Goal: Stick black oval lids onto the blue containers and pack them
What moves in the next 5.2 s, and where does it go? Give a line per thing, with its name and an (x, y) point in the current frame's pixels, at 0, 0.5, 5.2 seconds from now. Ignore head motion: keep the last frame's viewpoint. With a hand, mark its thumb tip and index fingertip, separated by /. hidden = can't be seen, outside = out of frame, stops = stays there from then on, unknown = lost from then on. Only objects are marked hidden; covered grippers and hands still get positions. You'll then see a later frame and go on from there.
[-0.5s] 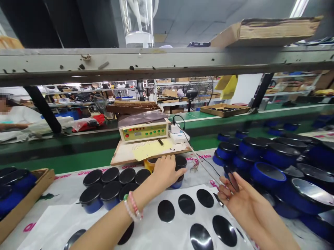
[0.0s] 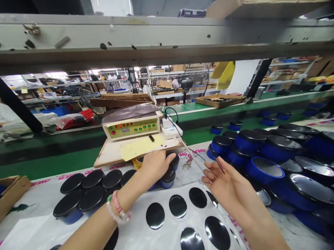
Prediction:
blue container with black top: (173, 162) (188, 171) (183, 168)
left hand: (177, 158)/(166, 160) (192, 178)/(182, 166) (110, 149)/(107, 157)
right hand: (217, 159)/(214, 160) (218, 162)/(217, 168) unknown

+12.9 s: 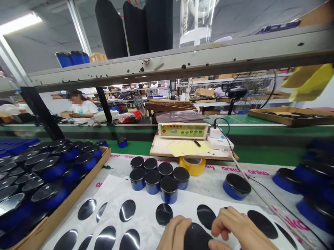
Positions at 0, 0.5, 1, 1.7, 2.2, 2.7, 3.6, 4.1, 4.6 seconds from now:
blue container with black top: hidden hidden outside outside outside outside outside (161, 206) hidden
black oval lid: hidden hidden hidden (194, 246) (194, 247) (194, 247) (193, 247) (162, 201) hidden

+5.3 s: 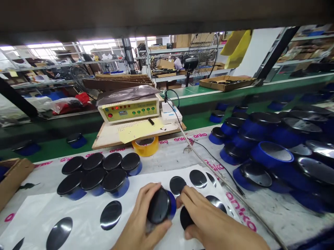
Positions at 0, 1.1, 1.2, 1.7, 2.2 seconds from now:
blue container with black top: (161, 206) (162, 212) stops
black oval lid: (187, 218) (173, 211) (171, 210) (157, 211) (158, 212)
left hand: (165, 211)/(163, 182) (164, 234)/(150, 182) (164, 235)/(150, 182) (164, 234)/(152, 183) (163, 231)/(152, 183)

